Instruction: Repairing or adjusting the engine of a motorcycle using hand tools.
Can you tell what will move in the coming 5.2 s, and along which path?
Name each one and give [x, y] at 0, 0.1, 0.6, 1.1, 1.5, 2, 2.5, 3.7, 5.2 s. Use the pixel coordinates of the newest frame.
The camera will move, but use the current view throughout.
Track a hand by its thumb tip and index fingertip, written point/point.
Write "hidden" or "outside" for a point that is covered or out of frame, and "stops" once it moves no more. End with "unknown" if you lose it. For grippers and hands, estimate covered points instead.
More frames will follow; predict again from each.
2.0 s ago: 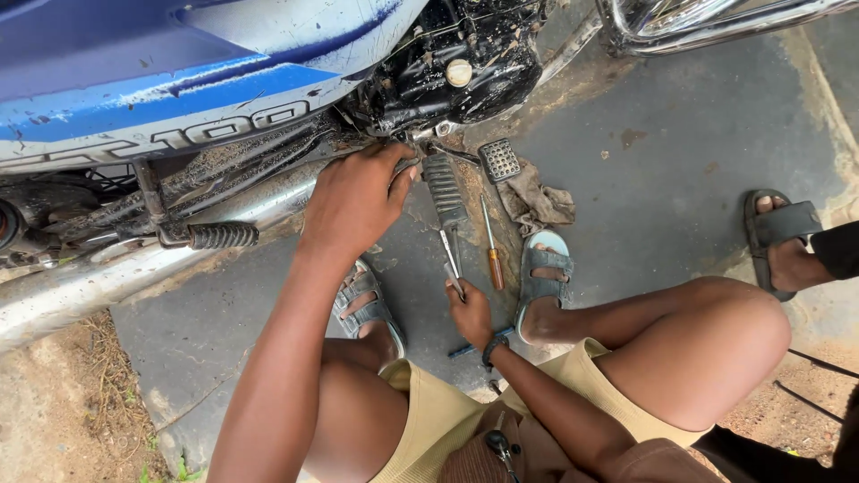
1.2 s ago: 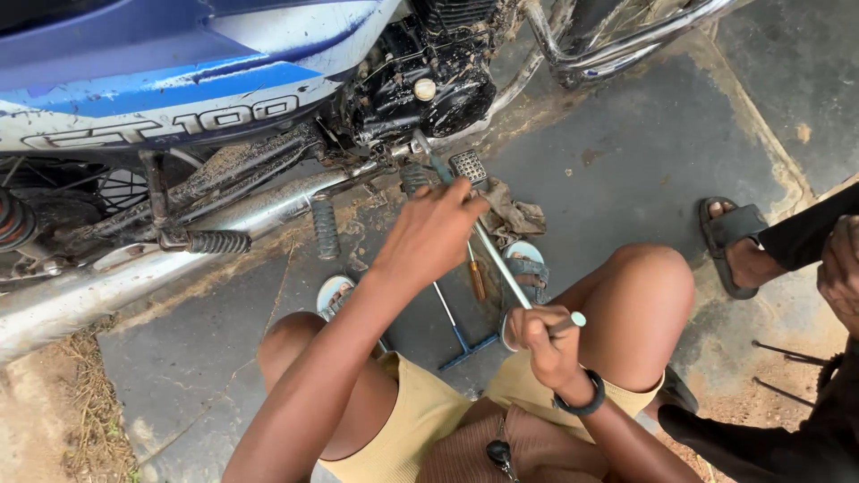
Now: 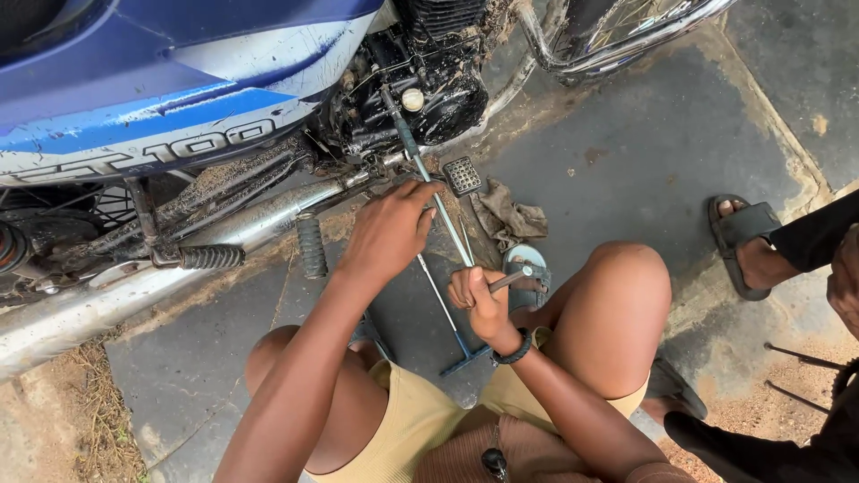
silver T-handle socket wrench: [435, 196] [434, 196] [435, 182] [424, 184] [428, 177] [423, 182] [431, 184] [415, 184] [426, 185]
left hand: [430, 213]/[438, 185] [429, 214]/[438, 184] [430, 218]/[438, 189] [484, 266]/[488, 249] [489, 304]/[492, 289] [484, 305]/[483, 299] [511, 306]/[502, 303] [459, 308]/[465, 298] [443, 282]/[438, 297]
right hand: [475, 269]/[472, 304] [474, 268]/[472, 303] [481, 256]/[463, 288] [446, 274]/[450, 283] [447, 287]/[455, 271] [441, 288]/[448, 275] [486, 301]/[479, 292] [451, 307]/[453, 294] [458, 314]/[465, 301]

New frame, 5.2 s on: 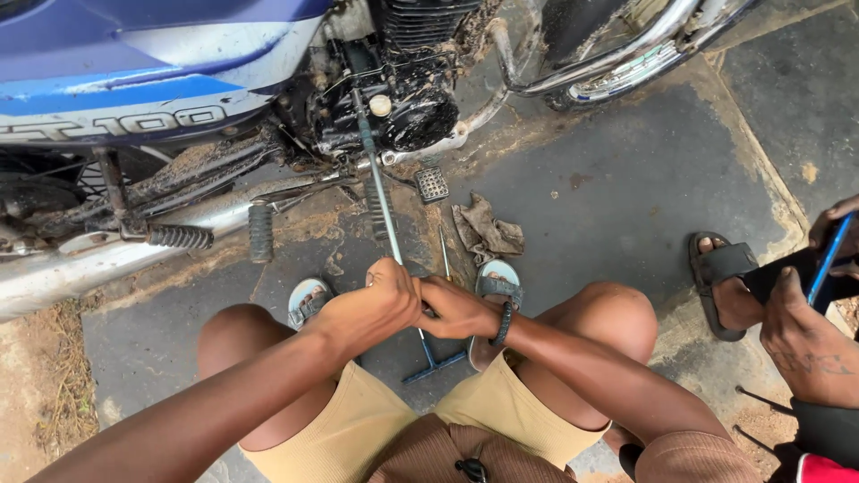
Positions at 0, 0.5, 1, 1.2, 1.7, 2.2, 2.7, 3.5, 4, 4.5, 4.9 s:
silver T-handle socket wrench: [380, 190] [383, 189] [385, 191] [387, 187] [394, 204] [394, 197] [391, 193] [400, 191] [399, 190] [391, 197] [391, 196]
left hand: [383, 286]/[374, 300] [390, 285]/[379, 297] [391, 279]/[383, 289] [395, 271]/[384, 287] [381, 293]/[380, 290] [399, 305]/[385, 296] [406, 310]/[390, 302] [429, 298]/[415, 292] [438, 294]/[429, 291] [421, 243]/[419, 254] [421, 233]/[422, 244]
right hand: [404, 319]/[414, 308] [416, 307]/[425, 303] [420, 305]/[427, 297] [420, 302]/[424, 287] [432, 292]/[429, 278] [424, 299]/[427, 283] [425, 302]/[431, 288] [449, 289]/[440, 272] [467, 258]/[463, 253] [417, 298]/[419, 283] [365, 331]/[353, 317]

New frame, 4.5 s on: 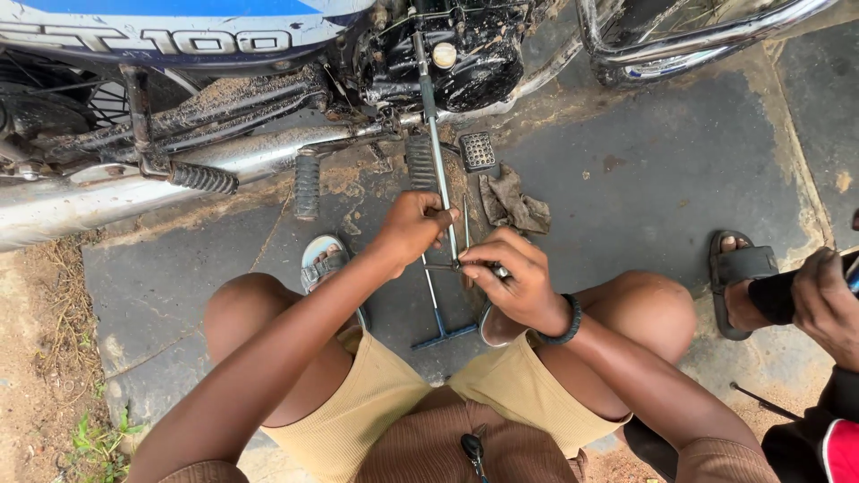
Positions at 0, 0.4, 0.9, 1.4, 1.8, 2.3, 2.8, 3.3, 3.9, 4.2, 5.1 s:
left hand: [457, 212]/[452, 223] [458, 201]/[457, 213] [461, 194]/[465, 202] [456, 191]/[458, 200] [454, 189]/[456, 200] [449, 187]/[451, 200] [456, 184]/[460, 192] stops
right hand: [464, 270]/[467, 255] [401, 300]/[392, 284] [449, 290]/[460, 252] [431, 324]/[459, 262] [413, 324]/[442, 266] [389, 324]/[399, 267] [460, 269]/[434, 251] [466, 271]/[471, 245] [473, 275]/[496, 240] [432, 304]/[443, 265] [464, 309]/[490, 255]

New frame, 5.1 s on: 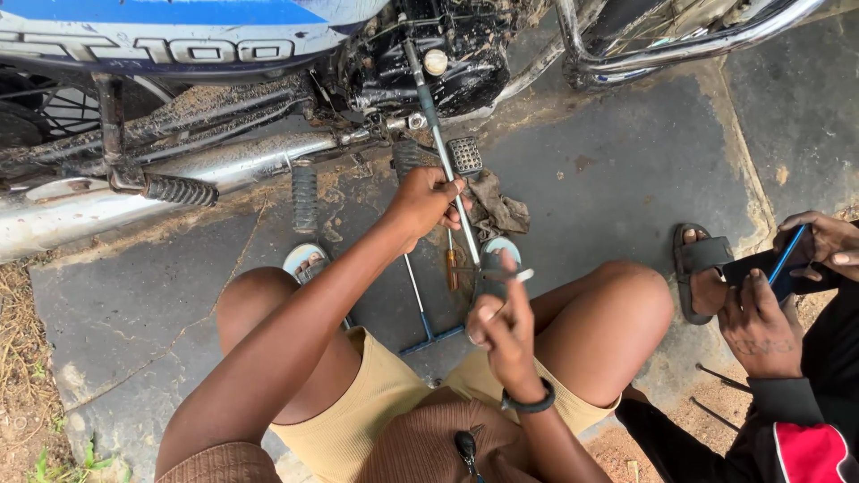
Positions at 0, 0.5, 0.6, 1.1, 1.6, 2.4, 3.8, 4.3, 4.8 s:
silver T-handle socket wrench: [446, 164] [442, 164] [444, 163] [444, 166] [446, 169] [447, 168] [460, 199] [426, 183] [511, 188]
left hand: [461, 185]/[464, 191] [459, 182]/[462, 190] [459, 184]/[462, 191] [458, 185]/[461, 193] [461, 184]/[463, 194] [463, 186]/[465, 197] [473, 209]/[467, 233] [436, 166]/[451, 198] [452, 181]/[447, 195]
right hand: [480, 310]/[500, 256] [454, 331]/[471, 268] [431, 334]/[447, 277] [441, 321]/[469, 270] [458, 308]/[495, 254] [476, 300]/[509, 252] [488, 273]/[488, 244] [442, 322]/[439, 253] [611, 181]/[602, 202]

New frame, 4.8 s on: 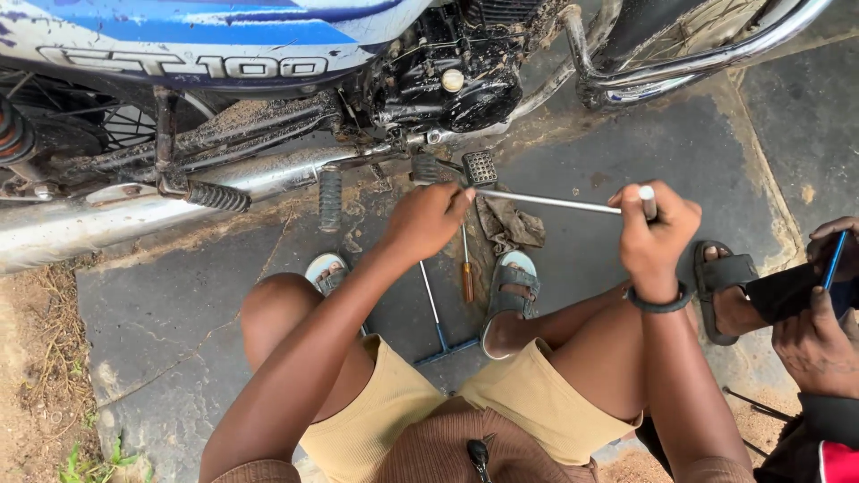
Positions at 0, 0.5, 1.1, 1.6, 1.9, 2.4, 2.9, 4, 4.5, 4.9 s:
silver T-handle socket wrench: [526, 199] [536, 219] [522, 247] [516, 248] stops
left hand: [469, 192]/[464, 205] [439, 92]/[438, 80] [427, 87]/[434, 73] [434, 84]/[437, 77] [436, 85]/[436, 77] [449, 82]/[429, 69] [433, 74]/[419, 76] [443, 68]/[418, 73] [439, 72]/[426, 98] [425, 64]/[417, 54]
right hand: [625, 191]/[617, 212] [605, 190]/[611, 204] [511, 241]/[528, 240] [505, 245]/[518, 241] [504, 245]/[514, 241] [500, 249]/[506, 241] [503, 248]/[506, 240] [516, 253]/[508, 237] [522, 259]/[508, 238] [522, 258]/[510, 237]

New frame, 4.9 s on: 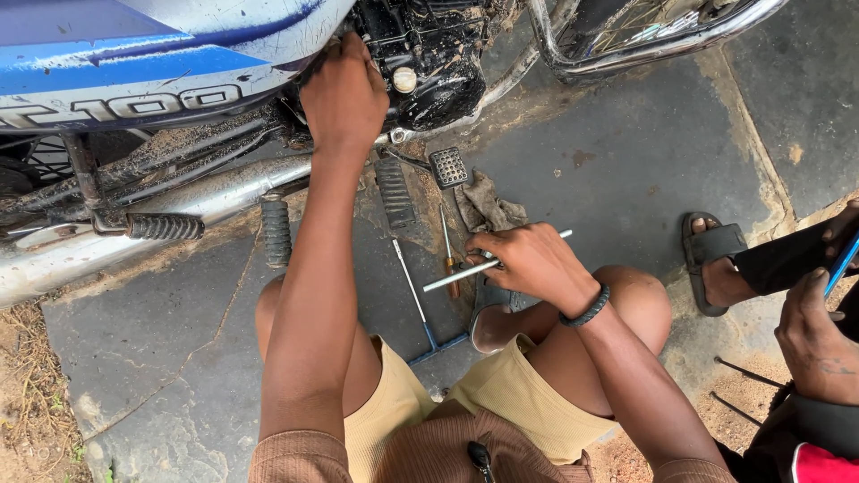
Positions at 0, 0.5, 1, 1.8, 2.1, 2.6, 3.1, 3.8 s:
silver T-handle socket wrench: [481, 263] [471, 269] [418, 274] [452, 289] [425, 315] [448, 310] stops
left hand: [364, 65]/[354, 55] [373, 99]/[378, 71] [415, 172]/[408, 153] [392, 216]/[402, 194] [372, 159]/[372, 140] [423, 170]/[424, 165] [430, 165]/[433, 160] [429, 171]/[435, 161]
right hand: [489, 269]/[474, 248] [482, 273]/[468, 252] [468, 250]/[454, 229] [467, 293]/[445, 271] [476, 307]/[440, 287] [455, 313]/[436, 297] [458, 304]/[433, 290] [456, 304]/[431, 289]

